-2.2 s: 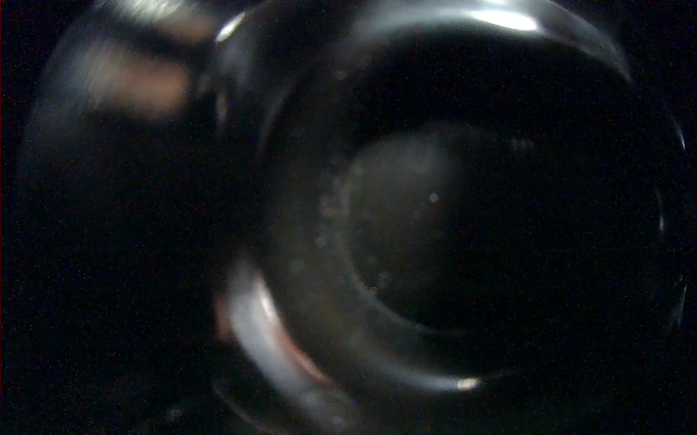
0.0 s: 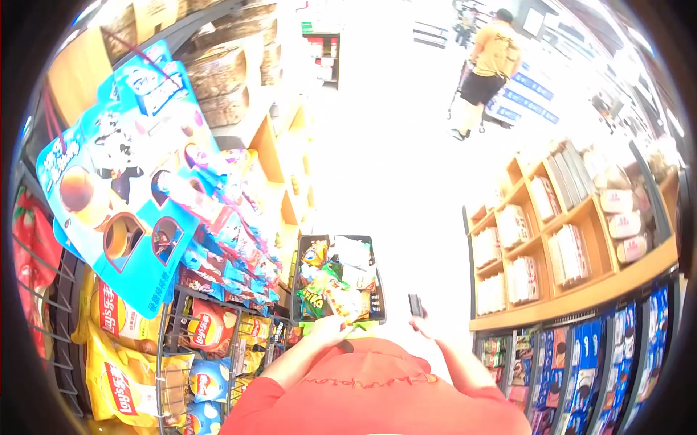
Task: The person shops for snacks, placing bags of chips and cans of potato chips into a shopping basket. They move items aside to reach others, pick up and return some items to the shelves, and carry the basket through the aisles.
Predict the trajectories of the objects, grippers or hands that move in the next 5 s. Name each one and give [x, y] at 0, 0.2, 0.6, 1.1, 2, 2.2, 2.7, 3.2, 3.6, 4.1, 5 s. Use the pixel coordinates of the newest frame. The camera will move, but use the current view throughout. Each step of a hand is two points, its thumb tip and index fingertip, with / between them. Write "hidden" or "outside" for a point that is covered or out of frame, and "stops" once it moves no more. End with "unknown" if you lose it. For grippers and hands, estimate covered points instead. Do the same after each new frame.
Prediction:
black wheeled shopping basket with green handle: [339, 281] [338, 283] [341, 293] [350, 306] [355, 313] [355, 313] [356, 315] [358, 312] [369, 314] [381, 298] [379, 248]
left hand: [352, 328]/[343, 330] [352, 335]/[342, 335] [359, 342]/[350, 344] [371, 354]/[361, 356] [378, 359]/[368, 361] [379, 360]/[369, 362] [375, 371]/[361, 367] [372, 368]/[366, 362] [387, 360]/[379, 359] [386, 338]/[381, 338] [399, 277]/[397, 279]

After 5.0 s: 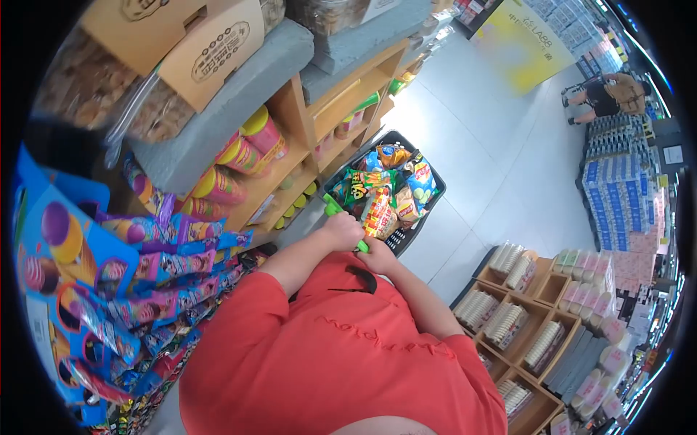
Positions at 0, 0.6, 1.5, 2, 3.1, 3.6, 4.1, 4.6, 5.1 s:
black wheeled shopping basket with green handle: [386, 194] [429, 183] [514, 225] [521, 227] [511, 218] stops
green and yellow twin pack of chip cans: hidden hidden [525, 167] [525, 167] [525, 167] [527, 168] [551, 211] [539, 229] [532, 237]
left hand: [352, 240]/[348, 238] [431, 231]/[424, 230] [533, 263]/[531, 262] [542, 261]/[543, 260] [518, 176]/[506, 182] [524, 170]/[514, 175] [559, 224]/[545, 224] [545, 244]/[533, 244] [530, 252]/[520, 254]
right hand: [354, 253]/[357, 244] [435, 243]/[432, 231] [535, 273]/[531, 266] [553, 243]/[550, 243] [522, 160]/[515, 159] [523, 160]/[517, 163] [557, 218]/[549, 213] [549, 233]/[539, 223] [545, 232]/[539, 217]

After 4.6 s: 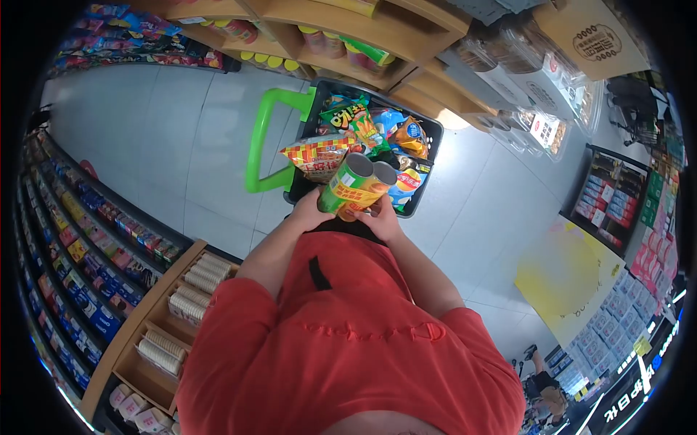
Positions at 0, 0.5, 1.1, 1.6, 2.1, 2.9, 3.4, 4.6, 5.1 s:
black wheeled shopping basket with green handle: [364, 147] [364, 147] [364, 147] [363, 169] [339, 162] [317, 152] [242, 145] [133, 98] [112, 101]
green and yellow twin pack of chip cans: [356, 187] [341, 184] [344, 188] [338, 186] stops
left hand: [335, 216]/[328, 188] [320, 202]/[311, 179] [330, 200]/[319, 177] [286, 187]/[289, 169] [270, 172]/[275, 161] [223, 164]/[230, 159] [160, 155]/[169, 148] [93, 116]/[98, 114] [78, 114]/[85, 106]
right hand: [356, 214]/[370, 190] [351, 195]/[373, 163] [353, 203]/[367, 171] [372, 215]/[399, 194] [230, 185]/[243, 170] [221, 186]/[239, 186] [165, 167]/[176, 172] [95, 124]/[99, 127] [81, 123]/[84, 126]

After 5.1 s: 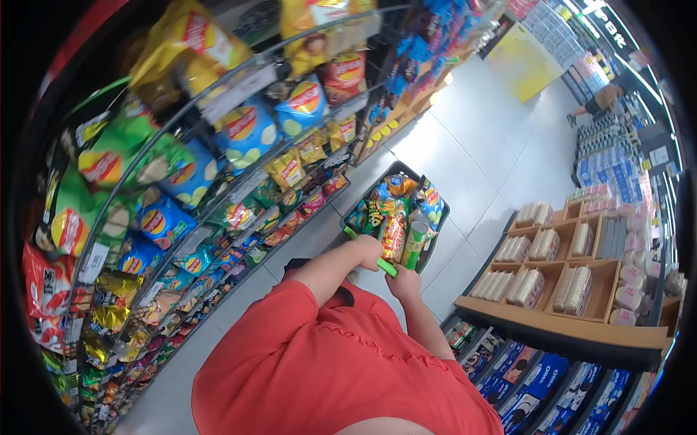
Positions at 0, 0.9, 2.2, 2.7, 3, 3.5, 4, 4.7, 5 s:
black wheeled shopping basket with green handle: [397, 217] [324, 278] [270, 348] [237, 370] [223, 375] [203, 393] [199, 399] [173, 405] [162, 408]
left hand: [374, 271]/[369, 261] [293, 326]/[294, 317] [250, 388]/[251, 380] [204, 384]/[206, 377] [196, 391]/[197, 384] [189, 414]/[188, 406] [186, 418]/[186, 412] [168, 420]/[169, 416] [160, 424]/[160, 420]
right hand: [389, 274]/[394, 272] [311, 333]/[320, 333] [264, 392]/[272, 391] [215, 390]/[223, 392] [207, 397]/[215, 395] [197, 418]/[204, 418] [194, 425]/[199, 424] [178, 427]/[181, 426] [169, 430]/[173, 430]

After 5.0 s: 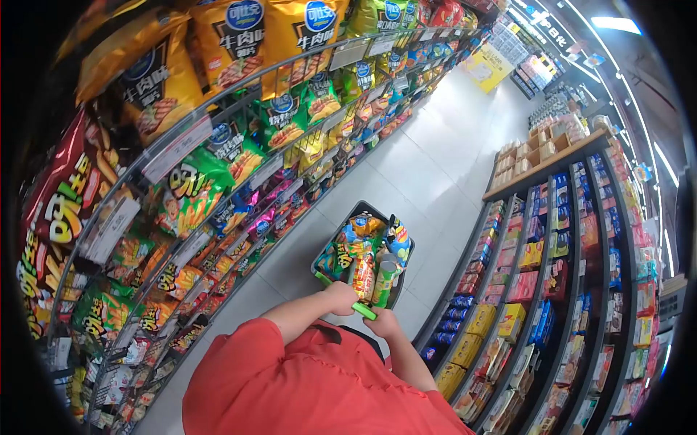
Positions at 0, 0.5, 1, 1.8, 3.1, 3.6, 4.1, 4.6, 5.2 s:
black wheeled shopping basket with green handle: [364, 256] [343, 305] [314, 352] [248, 386] [203, 431] outside outside outside outside
left hand: [349, 309]/[345, 304] [320, 356]/[317, 349] [286, 390]/[282, 382] [229, 419]/[229, 409] outside outside outside outside outside
right hand: [365, 318]/[369, 315] [336, 363]/[341, 358] [302, 395]/[309, 390] [246, 424]/[253, 421] outside outside outside outside outside

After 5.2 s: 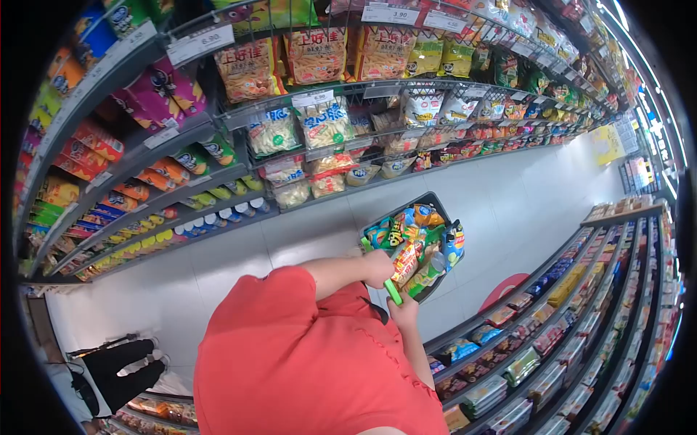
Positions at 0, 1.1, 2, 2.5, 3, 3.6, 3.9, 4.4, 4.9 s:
black wheeled shopping basket with green handle: [412, 246] [320, 294] [266, 318] [251, 326] [233, 328] [205, 320] [198, 296] [198, 269] [221, 261]
left hand: [379, 282]/[377, 276] [282, 325]/[284, 321] [218, 333]/[219, 329] [194, 337]/[192, 333] [177, 333]/[179, 329] [171, 323]/[175, 321] [166, 306]/[170, 303] [182, 318]/[185, 314] [181, 305]/[183, 297]
right hand: [390, 299]/[396, 298] [291, 344]/[298, 344] [248, 354]/[249, 350] [258, 354]/[260, 353] [272, 352]/[280, 350] [199, 340]/[202, 333] [185, 327]/[187, 319] [184, 318]/[188, 313] [193, 312]/[194, 298]

